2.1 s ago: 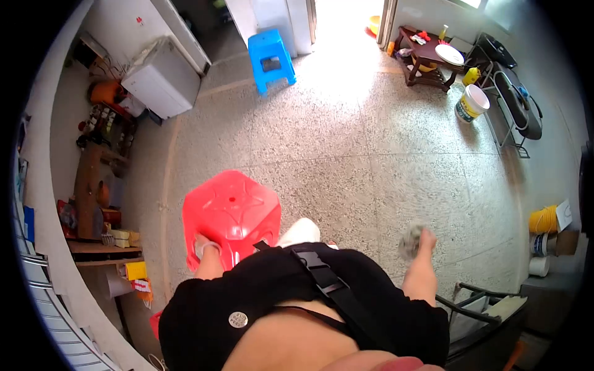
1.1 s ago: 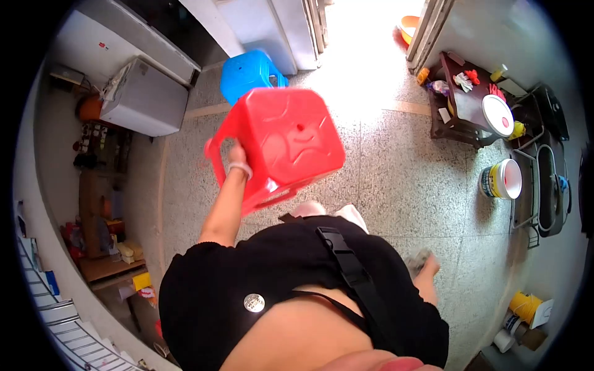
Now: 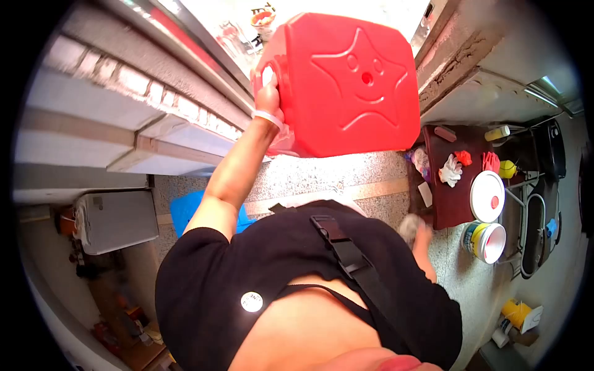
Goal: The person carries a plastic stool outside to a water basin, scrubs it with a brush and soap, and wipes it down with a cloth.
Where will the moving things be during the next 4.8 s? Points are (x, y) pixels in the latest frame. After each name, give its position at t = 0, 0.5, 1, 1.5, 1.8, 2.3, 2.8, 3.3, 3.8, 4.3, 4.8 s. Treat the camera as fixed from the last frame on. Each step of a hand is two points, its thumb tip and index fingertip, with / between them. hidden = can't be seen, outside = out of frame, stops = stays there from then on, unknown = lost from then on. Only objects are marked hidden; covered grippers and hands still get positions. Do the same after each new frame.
red plastic stool: (342, 85) (327, 7) outside outside outside outside outside (399, 9) (399, 20) (390, 19) (392, 22)
gray-green cloth: (409, 228) (391, 120) (391, 103) (396, 75) stops
pale pink scrub brush: hidden hidden hidden (501, 29) (511, 43) (526, 64) (466, 17) (395, 47) (441, 47) (445, 53) (450, 58)
left hand: (274, 74)/(276, 69) outside outside outside outside outside outside outside (385, 11)/(391, 14) stops
right hand: (419, 225)/(418, 224) (389, 68)/(392, 67) (396, 44)/(398, 45) (430, 17)/(432, 20) (489, 12)/(497, 16) (513, 61)/(523, 70) (469, 12)/(471, 17) (398, 37)/(397, 41) (436, 35)/(443, 42) (462, 51)/(467, 57) (448, 49)/(451, 53)

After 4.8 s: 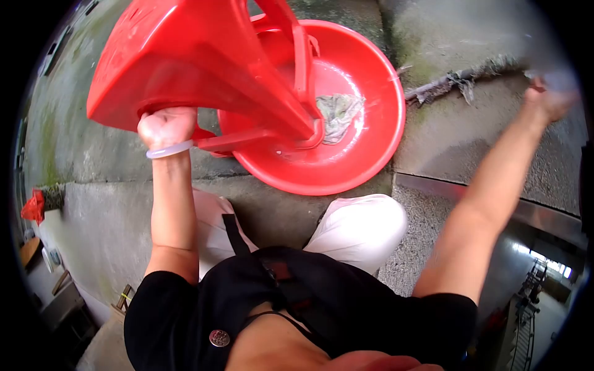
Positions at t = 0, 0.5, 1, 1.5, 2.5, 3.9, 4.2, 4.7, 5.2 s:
red plastic stool: (209, 72) (214, 64) (208, 80) (207, 89) (191, 88) (183, 68) (187, 74) (197, 84) (190, 87)
pale pink scrub brush: (553, 81) (427, 63) (420, 61) (295, 104) (241, 65) (288, 44) (284, 31) (303, 60) (283, 56)
left hand: (145, 94)/(156, 69) (152, 112)/(165, 89) (148, 118)/(173, 85) (154, 110)/(169, 90) (146, 96)/(164, 77) (142, 119)/(157, 96) (142, 119)/(157, 98) (142, 127)/(153, 107) (145, 124)/(156, 105)

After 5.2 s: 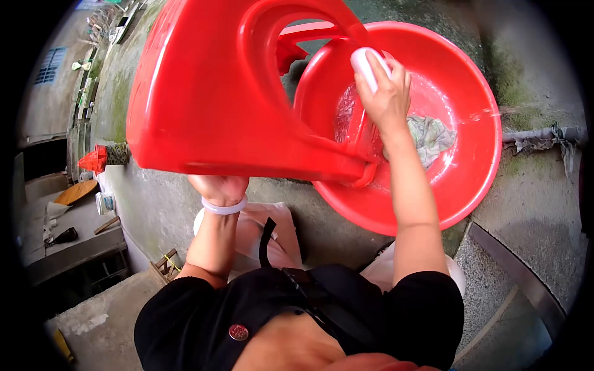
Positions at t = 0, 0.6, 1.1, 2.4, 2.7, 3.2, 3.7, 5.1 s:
red plastic stool: (246, 97) (244, 112) (251, 106) (253, 121) (257, 127) (299, 99) (315, 97) hidden
pale pink scrub brush: (369, 67) (430, 116) (407, 111) (376, 161) (357, 153) (404, 139) (393, 144) hidden
left hand: (189, 139)/(205, 116) (184, 138)/(200, 117) (187, 140)/(202, 117) (193, 132)/(209, 110) (190, 130)/(215, 108) (204, 62)/(233, 33) (233, 46)/(264, 23) unknown
right hand: (358, 76)/(365, 54) (429, 112)/(446, 113) (417, 109)/(419, 102) (369, 159)/(386, 155) (360, 156)/(378, 145) (391, 147)/(412, 132) (380, 151)/(405, 138) unknown

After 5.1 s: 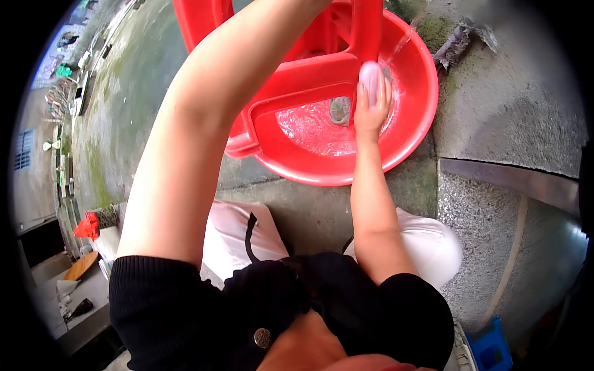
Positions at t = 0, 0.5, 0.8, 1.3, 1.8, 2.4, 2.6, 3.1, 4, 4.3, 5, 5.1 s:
red plastic stool: hidden hidden hidden (313, 41) (318, 24) (299, 28) (298, 35) (295, 42) (289, 36) (283, 58) (295, 82) (297, 82)
pale pink scrub brush: hidden hidden hidden (402, 90) (424, 21) outside outside (404, 38) outside outside (370, 96) (370, 95)

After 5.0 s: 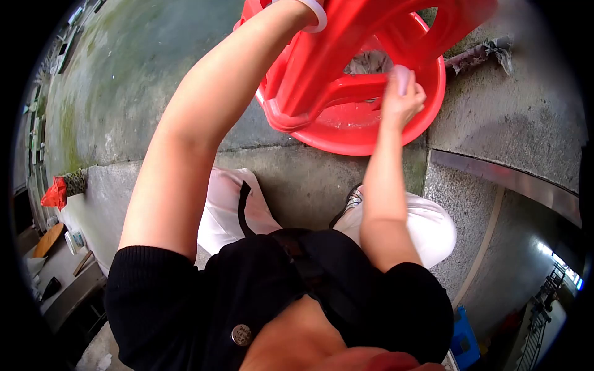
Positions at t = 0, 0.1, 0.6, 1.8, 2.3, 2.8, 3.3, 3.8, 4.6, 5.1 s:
red plastic stool: (353, 46) (354, 47) (380, 55) (384, 61) (357, 50) (326, 41) (294, 35) (286, 12) (300, 27) (322, 39)
pale pink scrub brush: (400, 80) (399, 79) (365, 95) (402, 103) (399, 92) (394, 74) (383, 43) (390, 14) (392, 77) (410, 56)
right hand: (384, 74)/(407, 72) (386, 73)/(404, 71) (366, 84)/(377, 76) (414, 89)/(410, 91) unknown

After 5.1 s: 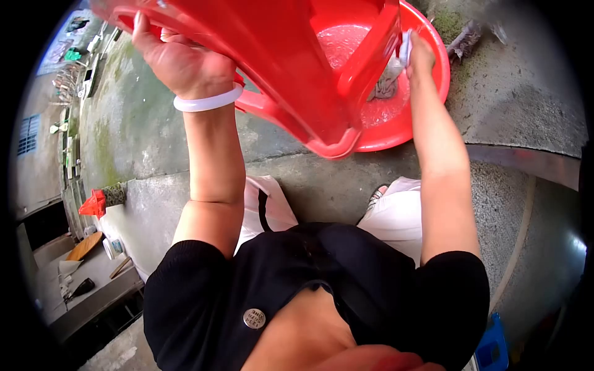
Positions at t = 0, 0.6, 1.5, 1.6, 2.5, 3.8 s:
red plastic stool: (274, 56) (210, 45) (201, 45) (197, 49) (204, 69) (201, 64)
pale pink scrub brush: (406, 48) (397, 27) (169, 8) (204, 10) (186, 50) (287, 17)
left hand: (137, 27)/outside (140, 31)/(151, 28) (162, 65)/(182, 44) (162, 70)/(182, 49) (159, 78)/(182, 54) (159, 83)/(175, 61)
right hand: (411, 31)/(408, 34) (404, 13)/(397, 11) (178, 7)/outside (204, 18)/(208, 0) (186, 59)/(199, 32) (286, 19)/(294, 7)

